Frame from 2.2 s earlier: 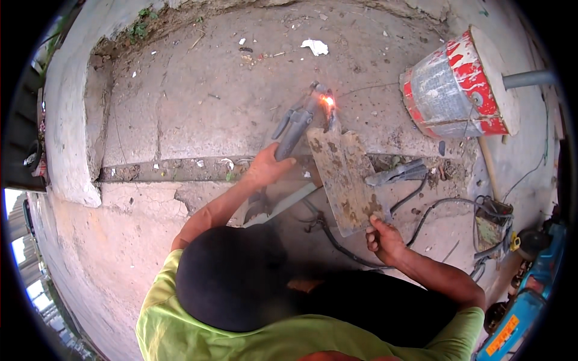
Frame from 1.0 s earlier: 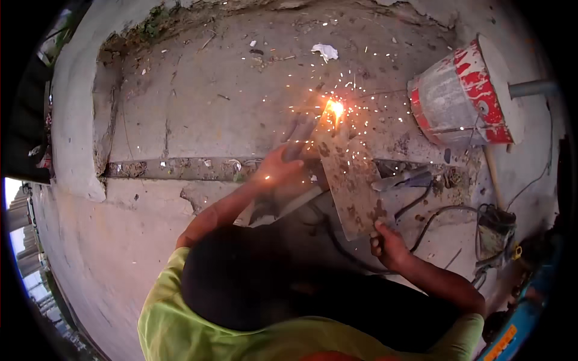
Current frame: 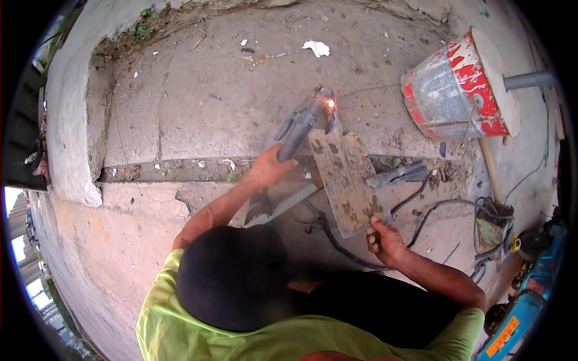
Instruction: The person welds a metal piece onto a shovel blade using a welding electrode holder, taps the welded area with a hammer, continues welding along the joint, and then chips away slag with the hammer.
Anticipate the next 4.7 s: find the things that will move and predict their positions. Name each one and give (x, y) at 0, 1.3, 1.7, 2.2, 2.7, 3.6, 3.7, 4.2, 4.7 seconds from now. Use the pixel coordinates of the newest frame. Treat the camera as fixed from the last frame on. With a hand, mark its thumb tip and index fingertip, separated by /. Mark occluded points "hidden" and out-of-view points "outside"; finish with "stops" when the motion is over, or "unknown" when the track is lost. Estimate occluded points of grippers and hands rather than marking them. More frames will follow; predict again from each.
rusty flat shovel blade: (348, 180) (353, 181) (357, 178) stops
right hand: (374, 217)/(371, 232) (392, 217)/(392, 230) (402, 210)/(401, 225) stops

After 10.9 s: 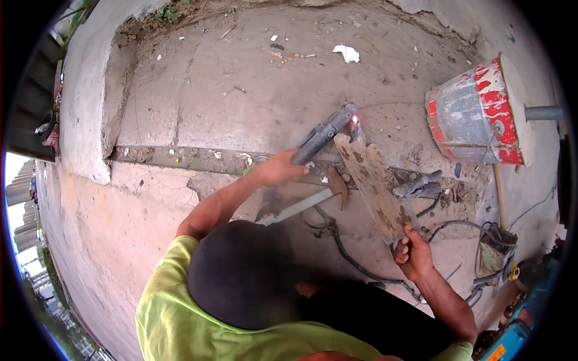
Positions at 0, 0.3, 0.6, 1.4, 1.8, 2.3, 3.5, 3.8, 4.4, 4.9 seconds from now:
left hand: (305, 171)/(304, 163) (305, 170)/(303, 165) (297, 165)/(295, 154) (304, 172)/(301, 164) (305, 171)/(303, 162) (305, 172)/(300, 154) (303, 173)/(300, 165) stops

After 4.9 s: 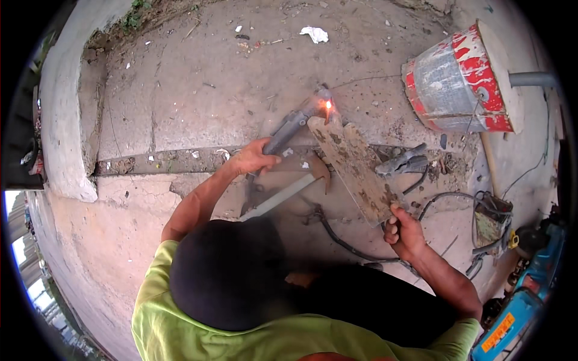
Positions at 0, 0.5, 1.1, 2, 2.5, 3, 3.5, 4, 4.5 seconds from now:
left hand: (278, 160)/(277, 153) (278, 162)/(276, 155) (282, 160)/(281, 152) (272, 149)/(267, 137) (278, 159)/(276, 152) stops

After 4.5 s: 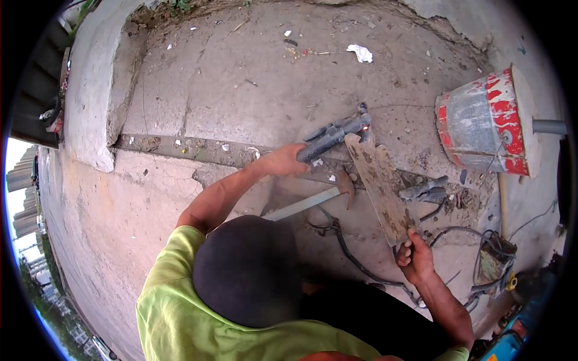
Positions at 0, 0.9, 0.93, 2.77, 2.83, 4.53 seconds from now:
left hand: (309, 170)/(307, 162) (307, 169)/(305, 163) (307, 169)/(305, 163) (306, 166)/(304, 159) (306, 167)/(306, 161) (302, 157)/(302, 145)

